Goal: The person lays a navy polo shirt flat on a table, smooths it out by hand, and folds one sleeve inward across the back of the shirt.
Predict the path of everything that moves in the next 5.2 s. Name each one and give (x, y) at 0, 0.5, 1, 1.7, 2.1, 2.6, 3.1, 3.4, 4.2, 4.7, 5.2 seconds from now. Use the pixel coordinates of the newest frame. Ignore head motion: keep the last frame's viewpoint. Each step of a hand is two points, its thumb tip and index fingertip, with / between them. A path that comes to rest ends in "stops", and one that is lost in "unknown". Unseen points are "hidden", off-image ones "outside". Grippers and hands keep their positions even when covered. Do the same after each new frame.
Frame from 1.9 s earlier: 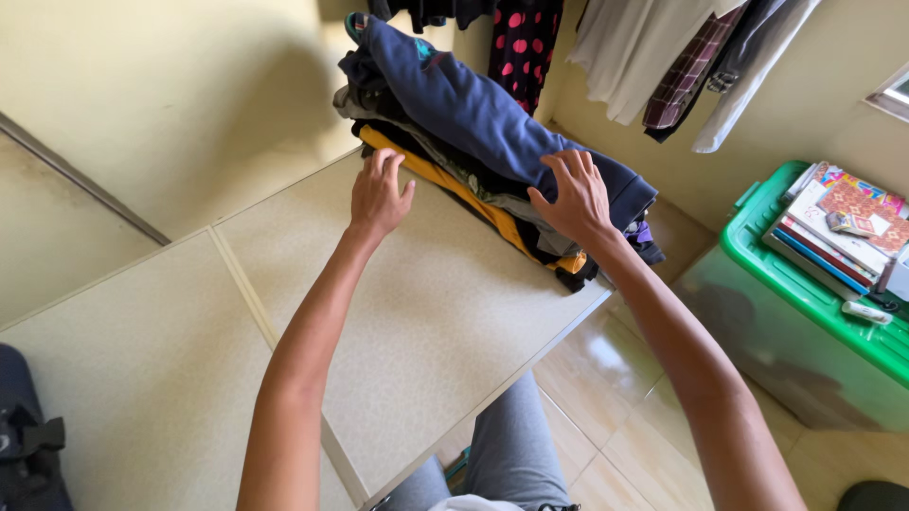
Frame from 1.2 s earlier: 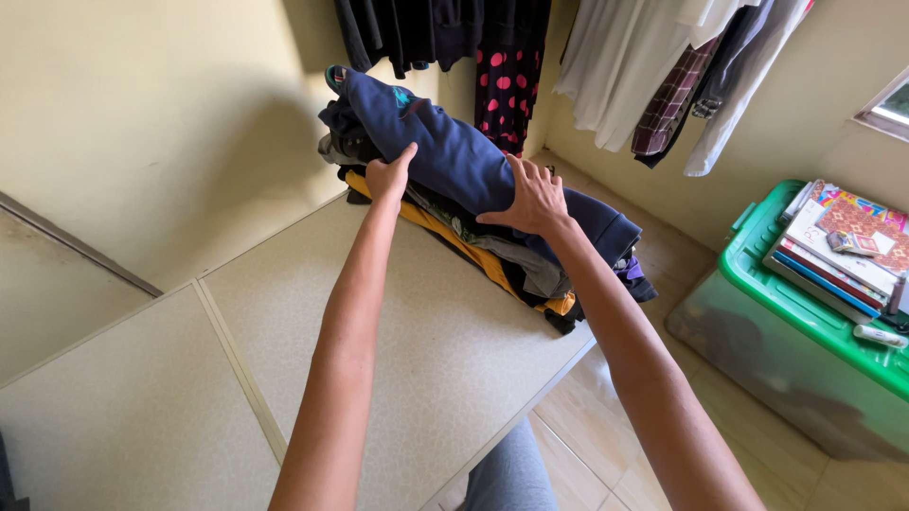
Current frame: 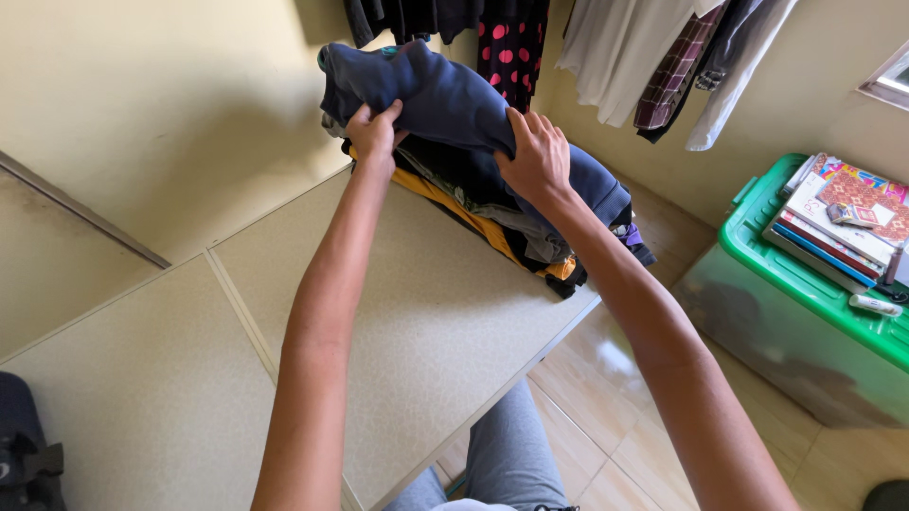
navy long-sleeved shirt with a stripe: (454, 111) (416, 178) (376, 262) (376, 289) (368, 293) (314, 313) (309, 327) (294, 332) (278, 337) (263, 337) (276, 370)
left hand: (399, 102)/(395, 97) (337, 146)/(336, 146) (311, 244)/(302, 248) (377, 288)/(318, 258) (362, 300)/(311, 257) (302, 314)/(271, 299) (364, 374)/(297, 350) (327, 403)/(277, 348) (253, 415)/(240, 361) (222, 429)/(208, 372) (181, 438)/(151, 393)
right hand: (497, 154)/(509, 109) (434, 221)/(438, 163) (383, 315)/(387, 265) (407, 307)/(404, 291) (386, 319)/(390, 299) (340, 320)/(337, 320) (330, 290)/(310, 268) (332, 312)/(320, 292) (328, 288)/(329, 281) (347, 304)/(346, 280) (378, 350)/(386, 325)

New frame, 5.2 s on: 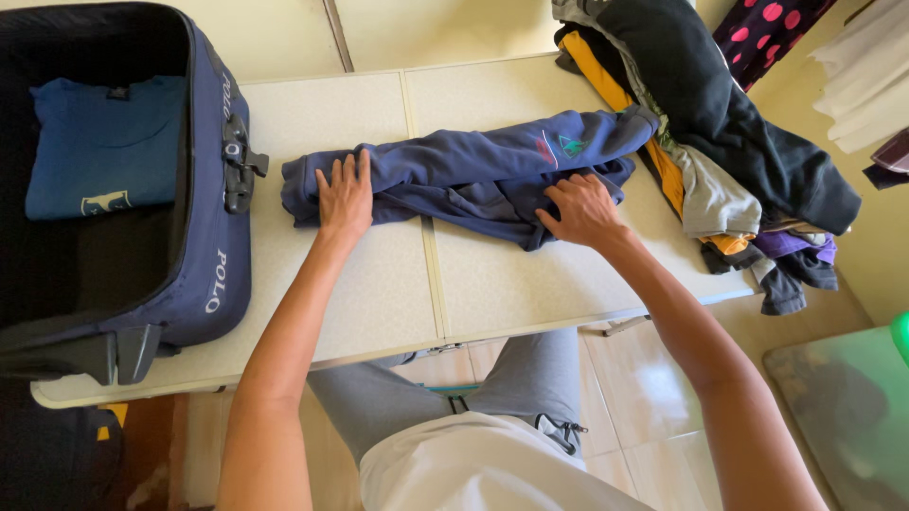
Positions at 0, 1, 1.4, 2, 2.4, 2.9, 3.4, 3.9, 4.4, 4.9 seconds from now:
navy long-sleeved shirt with a stripe: (462, 177) (464, 194) (453, 175) (453, 173) (443, 158) (441, 158) (435, 145) (433, 135) (436, 132) (442, 146)
left hand: (359, 196)/(361, 148) (327, 168)/(330, 157) (319, 131)/(320, 110) (321, 119)/(320, 116) (307, 71)/(308, 60) (343, 102)/(319, 88) (335, 93)/(310, 75) (335, 109)/(309, 89) (337, 171)/(318, 156) (330, 232)/(297, 229)
right hand: (539, 211)/(553, 197) (569, 180)/(563, 142) (543, 143)/(540, 109) (539, 94)/(537, 86) (520, 60)/(524, 50) (504, 81)/(512, 71) (491, 92)/(505, 67) (502, 106)/(513, 80) (532, 165)/(544, 139) (558, 180)/(578, 176)

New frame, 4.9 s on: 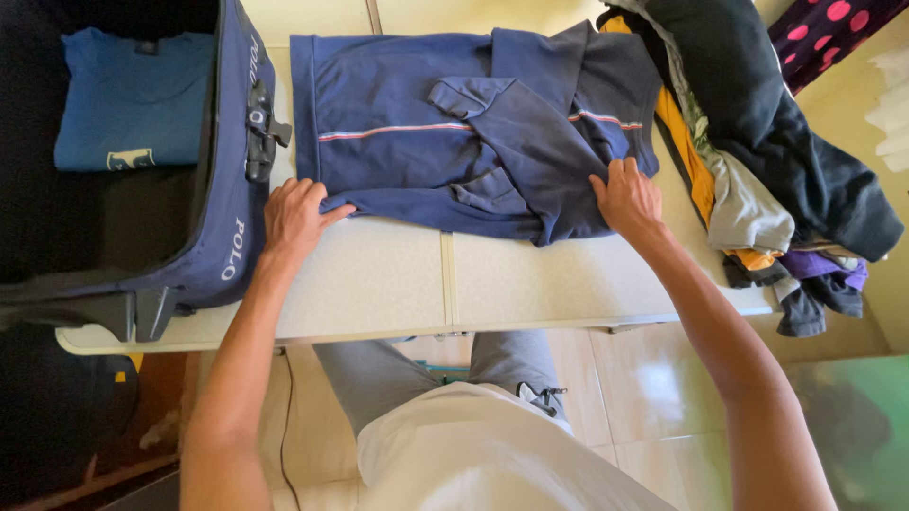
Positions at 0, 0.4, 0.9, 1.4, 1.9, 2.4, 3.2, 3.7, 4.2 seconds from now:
navy long-sleeved shirt with a stripe: (476, 133) (474, 143) (481, 140) (479, 143) (486, 143) (486, 149) (488, 145) (490, 133) (489, 132)
left hand: (352, 210)/(319, 203) (343, 249)/(322, 245) (405, 246)/(395, 243) (523, 185)/(510, 140) (544, 173)/(532, 165) (612, 242)/(597, 248) (613, 280)/(621, 239) (604, 255)/(601, 234) (624, 252)/(617, 242)
right hand: (592, 181)/(613, 179) (597, 185)/(615, 181) (605, 185)/(618, 186) (618, 201)/(625, 199) (650, 232)/(654, 227) (641, 270)/(654, 212) (651, 255)/(653, 240) (644, 260)/(646, 242) (627, 276)/(652, 231)

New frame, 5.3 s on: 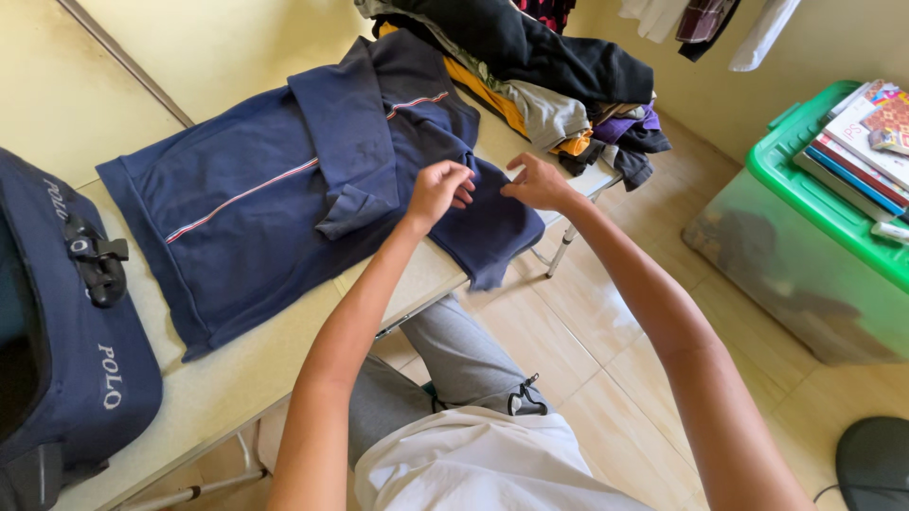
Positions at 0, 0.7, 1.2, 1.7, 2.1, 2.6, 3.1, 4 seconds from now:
navy long-sleeved shirt with a stripe: (315, 173) (325, 169) (324, 168) (318, 178) (320, 180) (317, 184) (314, 185) (328, 188)
left hand: (466, 169)/(474, 176) (442, 177)/(429, 147) (447, 172)/(429, 141) (394, 206)/(373, 178) (309, 270)/(279, 238) (303, 288)/(264, 250) (329, 274)/(287, 235) (285, 123)/(276, 115)
right hand: (505, 195)/(512, 172) (473, 161)/(463, 127) (505, 179)/(499, 156) (502, 193)/(493, 176) (423, 191)/(411, 170) (413, 207)/(403, 180) (403, 200)/(382, 171) (358, 86)/(346, 67)

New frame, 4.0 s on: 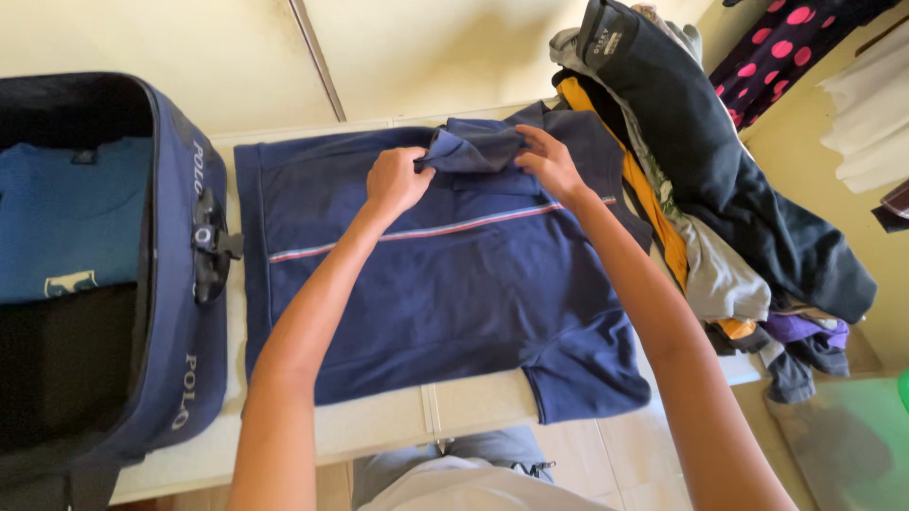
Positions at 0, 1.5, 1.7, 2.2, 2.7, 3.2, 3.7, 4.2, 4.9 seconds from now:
navy long-sleeved shirt with a stripe: (443, 248) (440, 248) (437, 241) (437, 243) (434, 236) (425, 231) (431, 235) (435, 235) (455, 245)
left hand: (432, 171)/(427, 157) (418, 95)/(396, 69) (411, 116)/(405, 102) (341, 172)/(312, 142) (337, 166)/(309, 137) (337, 167)/(311, 140) (504, 250)/(493, 212) (475, 297)/(455, 251) (283, 374)/(258, 386)
right hand: (523, 159)/(518, 129) (466, 103)/(471, 93) (477, 118)/(483, 113) (472, 158)/(483, 127) (488, 157)/(491, 147) (550, 209)/(549, 201) (638, 245)/(648, 234) (639, 262)/(641, 246) (606, 285)/(644, 293)

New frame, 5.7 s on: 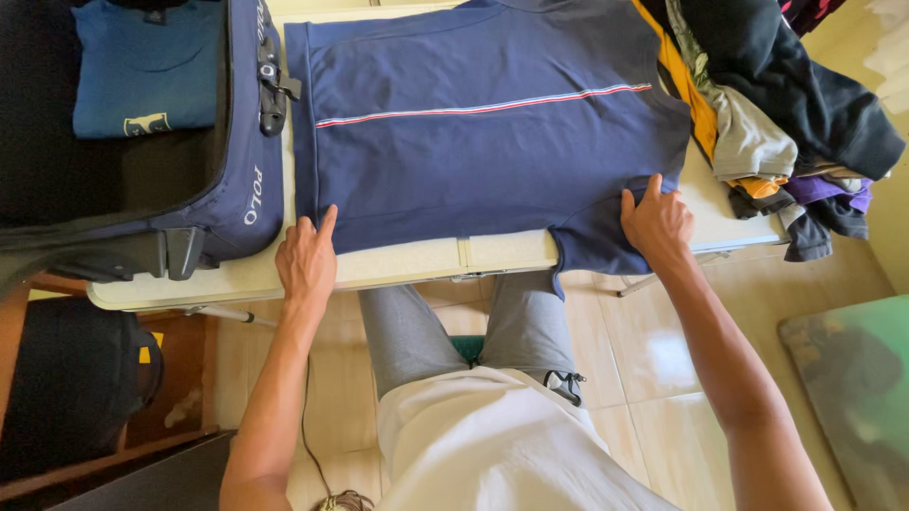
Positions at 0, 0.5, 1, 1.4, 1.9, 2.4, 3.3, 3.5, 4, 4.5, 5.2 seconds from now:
left hand: (320, 234)/(330, 208) (331, 220)/(324, 212) (373, 197)/(341, 155) (377, 195)/(341, 155) (374, 196)/(340, 156) (369, 197)/(334, 159) (368, 119)/(343, 90) (356, 117)/(341, 88) (358, 118)/(342, 87) (360, 123)/(344, 91) (511, 28)/(497, 28)
right hand: (624, 193)/(662, 173) (600, 185)/(637, 161) (384, 197)/(382, 154) (474, 160)/(489, 117) (608, 148)/(629, 115) (626, 158)/(655, 123) (394, 126)/(390, 87) (363, 112)/(360, 76) (483, 81)/(495, 47) (565, 76)/(586, 44) (558, 61)/(583, 45)

